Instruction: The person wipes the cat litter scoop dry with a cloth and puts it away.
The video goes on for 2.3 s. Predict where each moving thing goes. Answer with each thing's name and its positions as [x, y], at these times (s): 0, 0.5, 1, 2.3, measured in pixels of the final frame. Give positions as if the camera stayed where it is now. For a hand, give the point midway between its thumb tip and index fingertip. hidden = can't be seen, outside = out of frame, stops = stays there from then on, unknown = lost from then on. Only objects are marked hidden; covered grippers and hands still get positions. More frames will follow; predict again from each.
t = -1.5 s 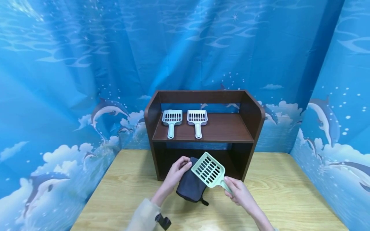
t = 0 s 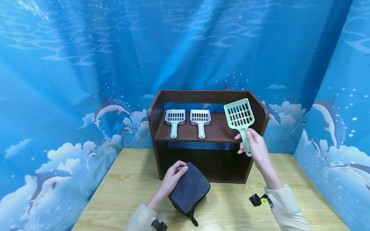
green cat litter scoop: [240, 118] [232, 115] [230, 120] [230, 120]
dark gray cloth: [190, 189] [187, 189] [186, 189] [172, 193]
left hand: [187, 168] [185, 168] [182, 168] [163, 170]
right hand: [243, 132] [233, 122] [232, 125] [239, 144]

